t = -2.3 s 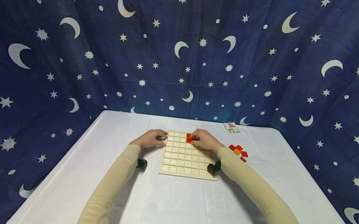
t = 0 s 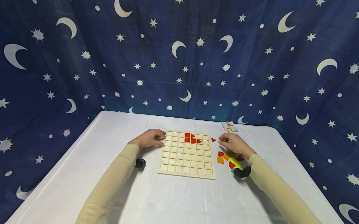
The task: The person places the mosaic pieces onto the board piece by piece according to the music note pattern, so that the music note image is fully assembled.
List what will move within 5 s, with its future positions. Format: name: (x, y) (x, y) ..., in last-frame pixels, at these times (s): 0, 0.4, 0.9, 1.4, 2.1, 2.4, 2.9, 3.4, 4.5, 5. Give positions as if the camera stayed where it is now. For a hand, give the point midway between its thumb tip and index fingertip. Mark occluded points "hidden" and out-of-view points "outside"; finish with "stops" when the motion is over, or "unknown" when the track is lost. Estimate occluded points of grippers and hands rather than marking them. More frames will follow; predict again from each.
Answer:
red square tile: hidden hidden (230, 145) (228, 144) (208, 138) (191, 143) (187, 144) stops
right hand: (221, 142) (226, 145) (230, 145) (230, 145) (209, 140) (192, 144) (189, 145) (192, 144) (237, 147) (236, 146)

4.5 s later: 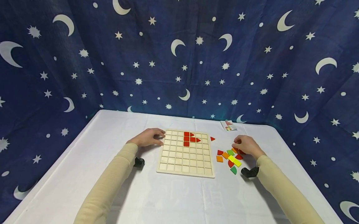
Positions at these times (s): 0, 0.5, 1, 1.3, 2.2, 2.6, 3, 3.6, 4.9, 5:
red square tile: hidden (235, 144) (230, 142) (230, 143) (226, 139) (210, 141) (194, 143) stops
right hand: (236, 146) (235, 145) (230, 143) (232, 144) (227, 141) (210, 142) (195, 145) (194, 146) (231, 144) (235, 146)

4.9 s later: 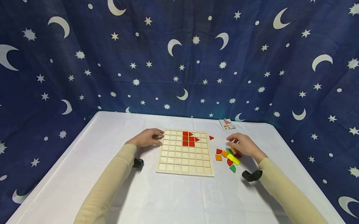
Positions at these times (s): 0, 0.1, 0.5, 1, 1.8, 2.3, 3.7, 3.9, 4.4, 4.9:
red square tile: (241, 150) (241, 150) (241, 150) (240, 148) (239, 145) (213, 142) (198, 145) stops
right hand: (229, 143) (234, 144) (243, 151) (241, 151) (240, 147) (214, 144) (208, 139) (213, 138) stops

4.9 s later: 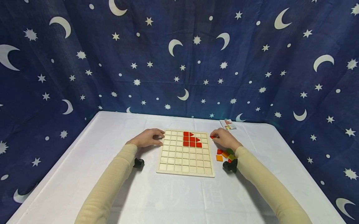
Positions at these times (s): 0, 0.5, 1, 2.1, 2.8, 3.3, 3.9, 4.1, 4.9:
red triangle tile: (213, 138) (213, 137) (214, 137) (204, 145) stops
orange square tile: (219, 158) (219, 158) (219, 158) (219, 158) (219, 158) (219, 158) (218, 159) (218, 157) (203, 151)
right hand: (214, 139) (214, 138) (214, 139) (206, 147) (213, 145) (225, 153) (221, 161) (221, 159) (205, 153)

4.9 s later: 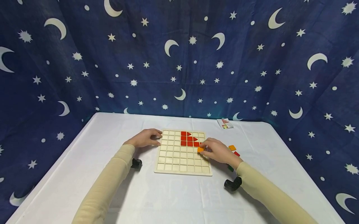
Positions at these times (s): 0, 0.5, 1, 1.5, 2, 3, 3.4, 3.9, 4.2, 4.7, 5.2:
orange square tile: (200, 150) (185, 149) stops
light green square tile: hidden (227, 150) (227, 150) (227, 150) (227, 150) (227, 150) (227, 150) (227, 150) (227, 150) (218, 146) (188, 152)
right hand: (202, 152) (186, 150) (185, 149) (185, 149) (214, 147) (228, 155) (231, 155) (230, 151) (230, 152) (219, 147) (190, 154)

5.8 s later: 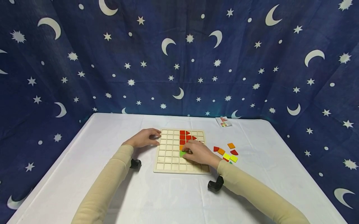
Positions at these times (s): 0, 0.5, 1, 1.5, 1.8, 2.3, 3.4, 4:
orange square tile: (231, 146) (231, 146) (231, 146) (231, 146) (231, 146) (230, 145) (215, 144) (188, 157)
right hand: (184, 155) (184, 155) (211, 150) (236, 147) (235, 147) (230, 146) (215, 145) (188, 159)

